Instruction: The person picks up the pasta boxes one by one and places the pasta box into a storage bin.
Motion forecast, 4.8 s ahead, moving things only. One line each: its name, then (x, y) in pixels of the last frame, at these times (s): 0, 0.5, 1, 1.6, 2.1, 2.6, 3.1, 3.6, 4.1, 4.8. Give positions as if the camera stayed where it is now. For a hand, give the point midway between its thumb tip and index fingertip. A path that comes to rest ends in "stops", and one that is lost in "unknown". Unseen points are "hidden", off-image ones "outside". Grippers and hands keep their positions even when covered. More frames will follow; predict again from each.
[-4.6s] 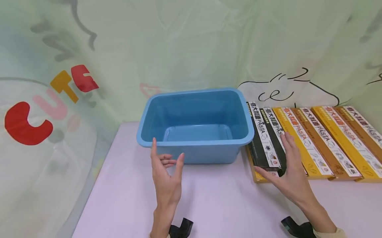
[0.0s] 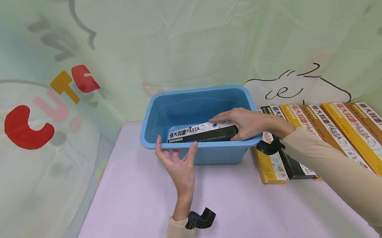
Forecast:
yellow pasta box: (269, 157) (269, 157) (269, 157) (269, 157) (269, 157) (269, 157) (269, 157) (269, 157) (271, 147) (268, 146)
right hand: (227, 131) (222, 132) (223, 133) (224, 133) (231, 128) (284, 111) (302, 145) (283, 167) (277, 165) (277, 164)

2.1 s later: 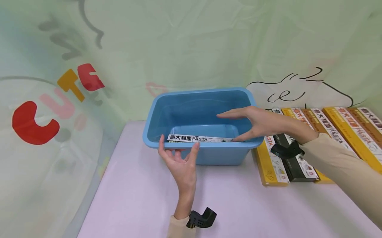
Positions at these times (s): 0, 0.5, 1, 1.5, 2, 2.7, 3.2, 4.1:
yellow pasta box: (269, 152) (269, 152) (269, 152) (269, 152) (273, 148) (271, 147) (272, 150) (316, 122)
right hand: (233, 129) (286, 114) (303, 148) (284, 169) (278, 168) (278, 166) (284, 170) (350, 150)

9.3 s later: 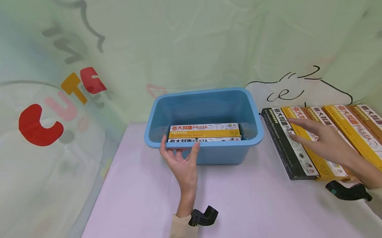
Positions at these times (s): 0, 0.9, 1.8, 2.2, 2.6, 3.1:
right hand: (297, 126) (305, 157) (303, 160) (299, 159) (303, 160) (313, 165)

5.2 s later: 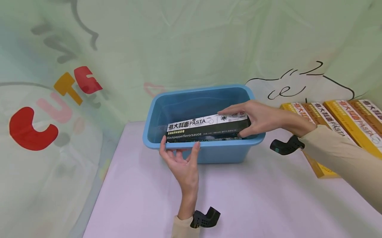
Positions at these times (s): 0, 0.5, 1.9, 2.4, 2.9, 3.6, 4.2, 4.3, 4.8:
black pasta box: (208, 128) (202, 132) (205, 137) stops
yellow pasta box: (298, 114) (298, 114) (298, 114) (298, 114) (298, 114) (310, 139) stops
right hand: (236, 125) (228, 129) (266, 104) (315, 135) (338, 154) (330, 157) (326, 156) (327, 156) (333, 160)

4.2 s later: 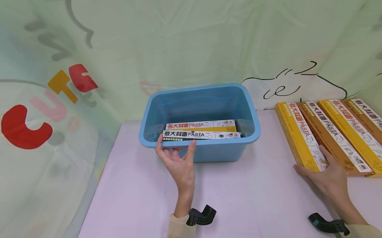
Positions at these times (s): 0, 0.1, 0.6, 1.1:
right hand: (320, 154) (320, 154) (326, 158) (334, 159)

